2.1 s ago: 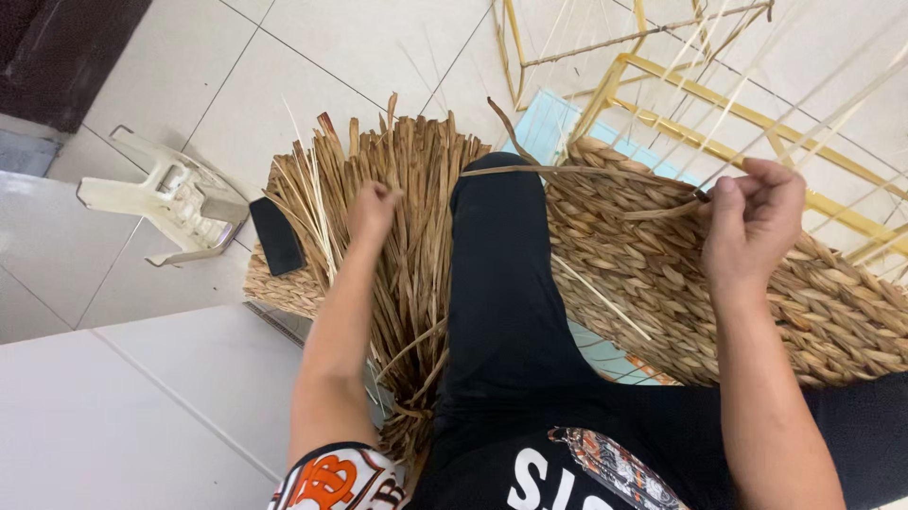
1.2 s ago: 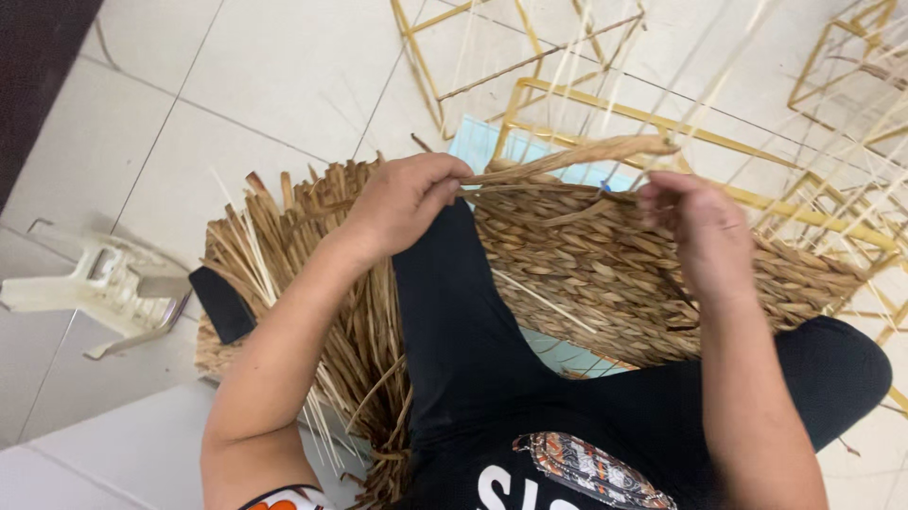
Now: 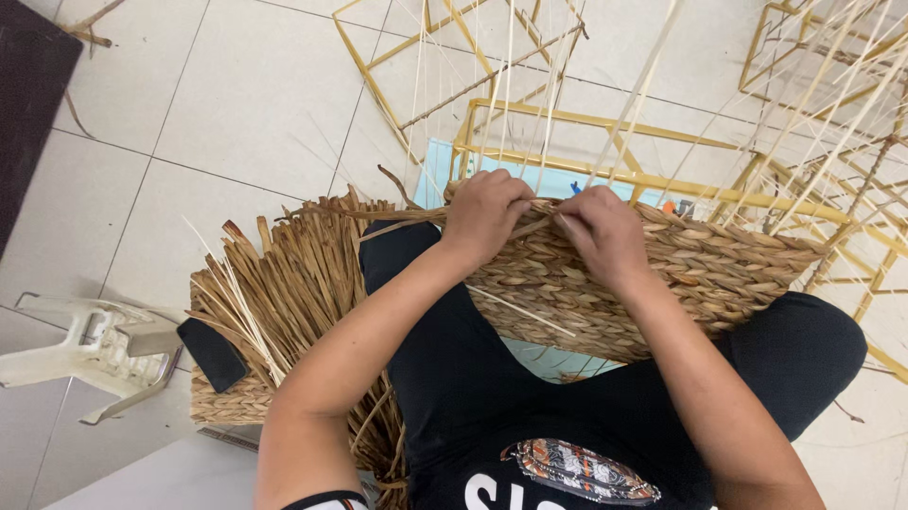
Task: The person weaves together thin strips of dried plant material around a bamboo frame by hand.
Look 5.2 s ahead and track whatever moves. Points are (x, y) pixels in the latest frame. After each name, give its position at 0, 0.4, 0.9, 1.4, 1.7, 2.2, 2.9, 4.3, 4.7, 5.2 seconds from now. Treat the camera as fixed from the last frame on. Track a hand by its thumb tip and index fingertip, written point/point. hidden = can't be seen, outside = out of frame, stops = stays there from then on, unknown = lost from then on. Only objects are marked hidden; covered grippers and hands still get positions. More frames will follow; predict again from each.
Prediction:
woven basket on yellow frame: (631, 255) (649, 257) (655, 257) (650, 266) (656, 260) (651, 263) stops
dried brown plant strip: (454, 213) (453, 215) (452, 205) (447, 201) (394, 160) (411, 180) (488, 212) (486, 200) (470, 113) (460, 166)
left hand: (529, 204)/(527, 200) (562, 207)/(561, 201) (535, 219)/(539, 212) (505, 200)/(512, 189) (508, 217)/(514, 204) (560, 189)/(548, 191) (504, 195)/(500, 194) (480, 195)/(485, 189) (516, 213)/(523, 200) (509, 191)/(525, 173)
right hand: (561, 220)/(564, 214) (580, 232)/(576, 224) (581, 190)/(587, 192) (557, 207)/(558, 198) (554, 200)/(562, 193) (562, 217)/(569, 205) (554, 188)/(548, 181) (526, 211)/(529, 196) (539, 203)/(543, 197) (536, 210)/(534, 199)

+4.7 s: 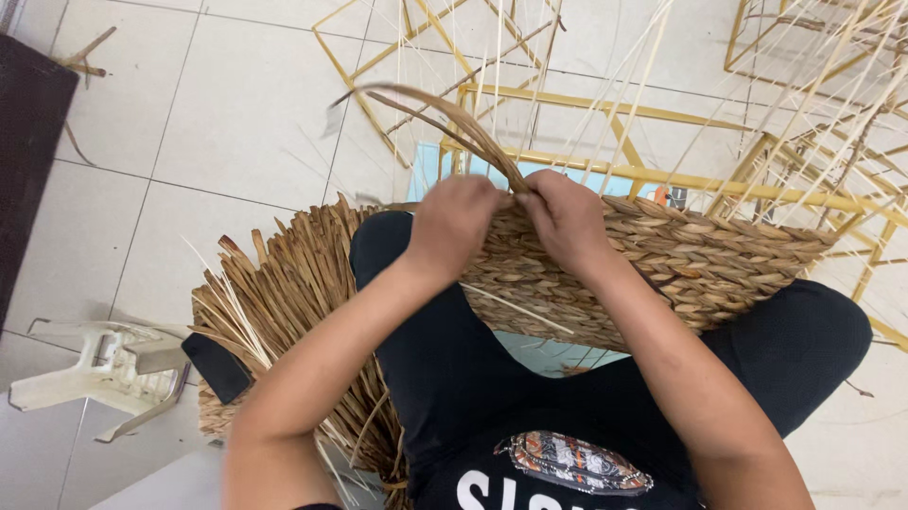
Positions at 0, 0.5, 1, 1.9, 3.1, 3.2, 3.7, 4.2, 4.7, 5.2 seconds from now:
woven basket on yellow frame: (636, 248) (633, 248) (632, 242) (630, 244) (612, 240) (610, 240) (609, 234) (615, 241) (613, 245) (624, 242)
dried brown plant strip: (447, 111) (441, 164) (447, 201) hidden hidden hidden hidden hidden hidden hidden
left hand: (498, 208)/(504, 194) (492, 186)/(506, 167) (485, 205)/(508, 206) (422, 152)/(400, 121) (455, 180)/(457, 183) (456, 185)/(459, 189) (445, 193)/(446, 197) (461, 205)/(440, 179) (454, 223)/(453, 220) (476, 213)/(471, 212)
right hand: (522, 196)/(525, 189) (519, 203)/(516, 193) (509, 187)/(517, 178) (506, 191)/(506, 192) (507, 213)/(511, 211) (513, 211)/(514, 212) (500, 221)/(503, 223) (509, 217)/(506, 213) (513, 192)/(514, 192) (514, 195)/(515, 198)

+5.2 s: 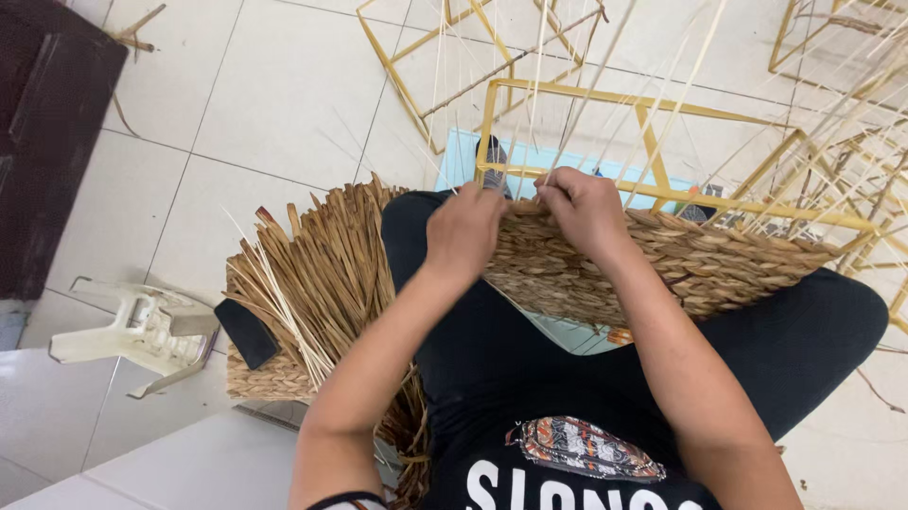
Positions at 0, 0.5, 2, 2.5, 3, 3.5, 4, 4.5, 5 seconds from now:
left hand: (501, 207)/(496, 207) (458, 196)/(461, 194) (494, 225)/(512, 218) (478, 219)/(485, 207) (493, 214)/(486, 212) (499, 227)/(486, 231) (476, 201)/(466, 200) (330, 176)/(329, 178) (482, 193)/(481, 194)
right hand: (541, 191)/(542, 194) (521, 206)/(526, 200) (515, 198)/(518, 198) (524, 193)/(519, 186) (520, 193)/(520, 190) (526, 193)/(524, 192) (503, 207)/(508, 193) (507, 199)/(513, 194) (508, 205)/(513, 200)

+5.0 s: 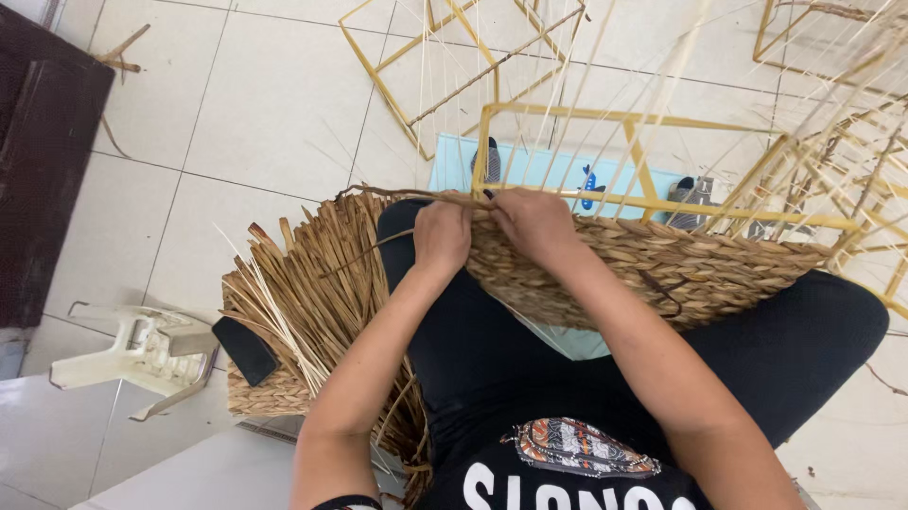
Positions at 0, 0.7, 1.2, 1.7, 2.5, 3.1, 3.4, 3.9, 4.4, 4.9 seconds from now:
woven basket on yellow frame: (638, 252) (635, 240) (633, 244) (631, 236) (634, 242) (633, 238) (640, 244) (617, 232) (591, 231) (591, 231)
left hand: (468, 204)/(467, 204) (472, 191)/(476, 185) (444, 215)/(470, 226) (462, 216)/(457, 212) (451, 210)/(449, 201) (469, 190)/(459, 188) (471, 200)/(479, 192) (440, 169)/(439, 173) (387, 160)/(390, 154) (303, 293)/(294, 302)
right hand: (494, 214)/(498, 209) (498, 215)/(497, 205) (490, 206)/(496, 198) (489, 199)/(488, 193) (473, 214)/(480, 205) (483, 206)/(483, 196) (479, 205)/(478, 199) (497, 206)/(494, 199) (524, 203)/(518, 192) (529, 196)/(525, 194)

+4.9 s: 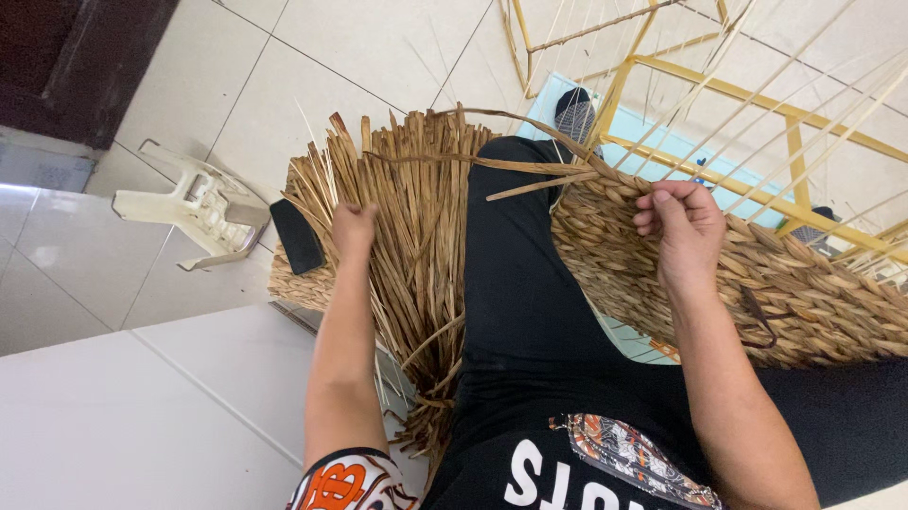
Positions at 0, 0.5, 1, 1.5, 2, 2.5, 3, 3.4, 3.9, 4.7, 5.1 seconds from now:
woven basket on yellow frame: (731, 255) (731, 255) (731, 255) (731, 255) (728, 252) (717, 240) (718, 236) (705, 227) (699, 245) stops
dried brown plant strip: hidden hidden hidden (548, 81) (579, 47) (454, 75) (474, 91) (471, 115) (437, 93) (510, 119) (510, 123)
bunch of thin pale sticks: (329, 191) (329, 191) (329, 191) (329, 191) (329, 191) (329, 191) (329, 191) (329, 191) (329, 191) (324, 233) (359, 222)
left hand: (372, 206)/(360, 213) (387, 217)/(375, 219) (488, 204)/(493, 193) (543, 190)/(537, 156) (566, 152)/(573, 164) (563, 139)/(572, 138) (564, 141)/(571, 142) (545, 151)/(544, 137) (362, 108)/(358, 100) (346, 225)/(342, 231) (391, 217)/(397, 213)
right hand: (661, 192)/(657, 189) (654, 193)/(649, 191) (634, 194)/(642, 152) (673, 171)/(679, 149) (603, 143)/(621, 136) (571, 146)/(570, 134) (581, 148)/(574, 143) (577, 139)/(583, 134) (583, 172)/(583, 156) (588, 164)/(580, 140) (584, 168)/(581, 141)

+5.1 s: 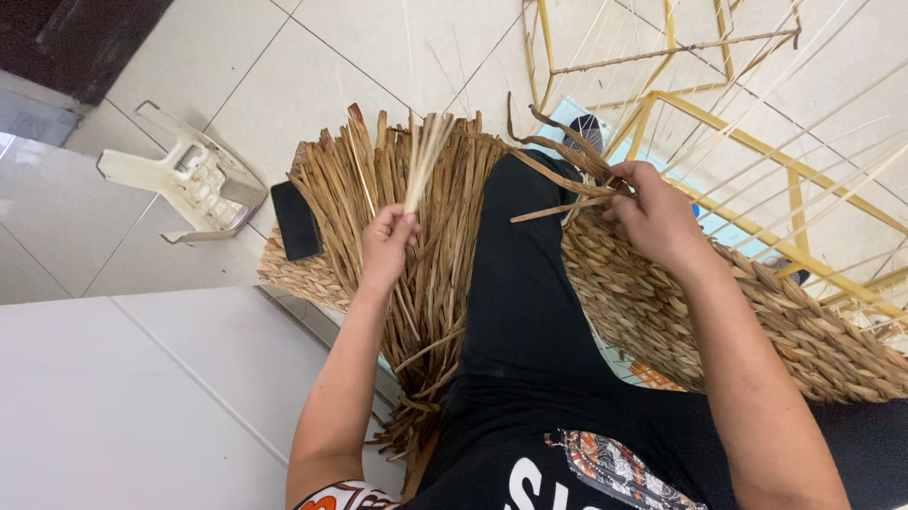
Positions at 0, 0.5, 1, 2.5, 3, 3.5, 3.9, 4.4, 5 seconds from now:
bunch of thin pale sticks: (406, 220) (440, 241) (458, 254) (366, 242) stops
single thin pale stick: hidden hidden (594, 152) (776, 124) (716, 112) (602, 189) (586, 207) (584, 205) (586, 198)
left hand: (409, 216)/(415, 213) (443, 245)/(446, 238) (455, 260)/(457, 250) (563, 185)/(565, 178) (583, 184)/(584, 180) (576, 208)/(585, 198) (581, 209)/(594, 194) (580, 211)/(601, 193) (578, 216)/(602, 197)
right hand: (618, 198)/(617, 172) (623, 184)/(621, 172) (567, 183)/(566, 189) (840, 109)/(837, 119) (845, 53)/(841, 50) (729, 70)/(756, 25) (597, 180)/(610, 175) (598, 180)/(599, 178) (599, 177)/(594, 170)

